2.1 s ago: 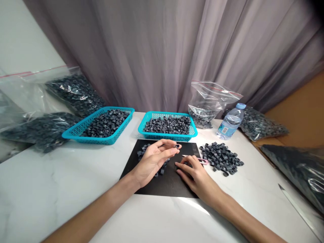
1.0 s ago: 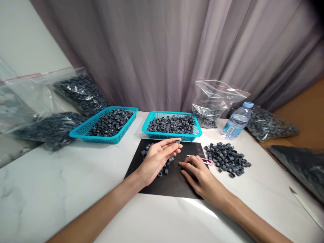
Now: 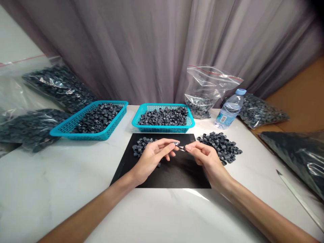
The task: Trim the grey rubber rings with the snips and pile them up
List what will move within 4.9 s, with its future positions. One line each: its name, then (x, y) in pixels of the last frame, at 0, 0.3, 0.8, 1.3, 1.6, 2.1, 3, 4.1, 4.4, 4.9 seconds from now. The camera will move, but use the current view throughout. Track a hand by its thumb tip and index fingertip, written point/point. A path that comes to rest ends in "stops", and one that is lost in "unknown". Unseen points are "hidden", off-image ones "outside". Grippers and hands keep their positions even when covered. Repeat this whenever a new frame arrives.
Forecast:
grey rubber ring: (177, 144) (180, 146) (181, 147) (181, 148) (181, 149) (180, 150) (183, 149) (182, 152) (181, 152) (181, 149)
left hand: (176, 145)/(181, 143) (179, 147)/(184, 147) (179, 148)/(184, 144) (180, 148)/(185, 146) (180, 148)/(185, 147) (180, 148)/(185, 147) (182, 155)/(183, 148) (184, 157)/(180, 151) (185, 159)/(179, 150) (185, 156)/(178, 149)
right hand: (187, 147)/(187, 154) (188, 148)/(187, 156) (191, 146)/(195, 156) (191, 146)/(194, 155) (194, 141)/(196, 149) (191, 145)/(190, 151) (187, 147)/(186, 154) (185, 150)/(188, 163) (185, 150)/(187, 163) (197, 147)/(190, 144)

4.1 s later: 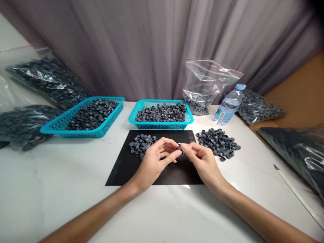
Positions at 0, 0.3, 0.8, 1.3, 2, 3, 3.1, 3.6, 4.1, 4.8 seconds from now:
left hand: (182, 153)/(178, 147) (182, 155)/(177, 146) (182, 152)/(176, 145) (182, 151)/(181, 145) (180, 152)/(179, 143) (180, 152)/(180, 144) (180, 151)/(180, 143) (179, 148)/(180, 141) stops
right hand: (182, 146)/(186, 159) (183, 146)/(185, 159) (195, 143)/(187, 140) (186, 148)/(182, 149) (190, 147)/(182, 135) (186, 147)/(184, 143) (185, 147)/(184, 143) (186, 146)/(186, 143) (186, 146)/(185, 142) (183, 147)/(182, 147)

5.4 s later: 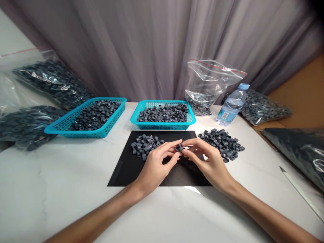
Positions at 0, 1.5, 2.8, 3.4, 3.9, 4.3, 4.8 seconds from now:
left hand: (181, 154)/(182, 142) (182, 155)/(180, 143) (184, 158)/(184, 147) (179, 148)/(175, 138) (183, 154)/(181, 143) (179, 158)/(183, 150) (177, 156)/(180, 147)
right hand: (185, 151)/(182, 147) (185, 152)/(183, 150) (184, 149)/(184, 152) (186, 149)/(188, 152) (186, 148)/(185, 149) (185, 148)/(183, 150) (187, 146)/(188, 150)

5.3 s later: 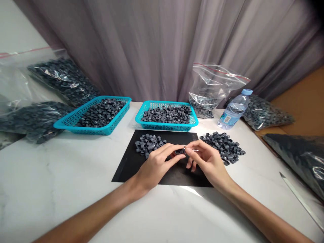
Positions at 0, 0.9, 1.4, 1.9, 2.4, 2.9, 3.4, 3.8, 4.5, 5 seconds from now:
grey rubber ring: (180, 151) (180, 151) (178, 155) (181, 152) (179, 151) (172, 141) (171, 142) (170, 142) (170, 142) (179, 150)
left hand: (181, 157)/(185, 150) (180, 155)/(182, 151) (180, 157)/(182, 153) (182, 158)/(182, 153) (181, 154)/(184, 151) (173, 144)/(175, 140) (172, 145)/(174, 140) (171, 145)/(173, 141) (171, 145)/(174, 142) (177, 153)/(183, 150)
right hand: (188, 150)/(187, 151) (188, 154)/(185, 150) (185, 156)/(183, 155) (187, 151)/(186, 152) (186, 153)/(184, 152) (177, 168)/(170, 153) (177, 166)/(168, 157) (177, 166)/(167, 157) (183, 156)/(180, 152) (185, 153)/(184, 150)

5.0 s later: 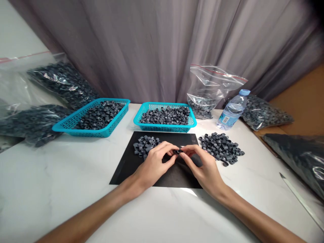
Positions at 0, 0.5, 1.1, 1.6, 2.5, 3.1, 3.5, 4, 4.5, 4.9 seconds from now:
left hand: (176, 155)/(181, 152) (179, 155)/(182, 150) (177, 152)/(182, 148) (178, 152)/(181, 146) (180, 153)/(183, 147) (180, 152)/(181, 147) (184, 154)/(183, 149) (182, 150)/(184, 146) (180, 148)/(185, 144) (181, 151)/(186, 146)

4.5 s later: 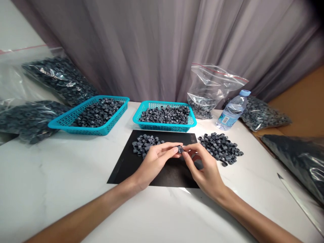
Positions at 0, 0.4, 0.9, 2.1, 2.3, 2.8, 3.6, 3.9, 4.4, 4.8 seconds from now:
left hand: (180, 148)/(184, 144) (181, 150)/(185, 146) (181, 151)/(186, 148) (179, 149)/(180, 144) (180, 151)/(181, 145) (178, 147)/(178, 141) (179, 150)/(181, 147) (178, 150)/(180, 147) (179, 153)/(183, 147) (180, 157)/(182, 154)

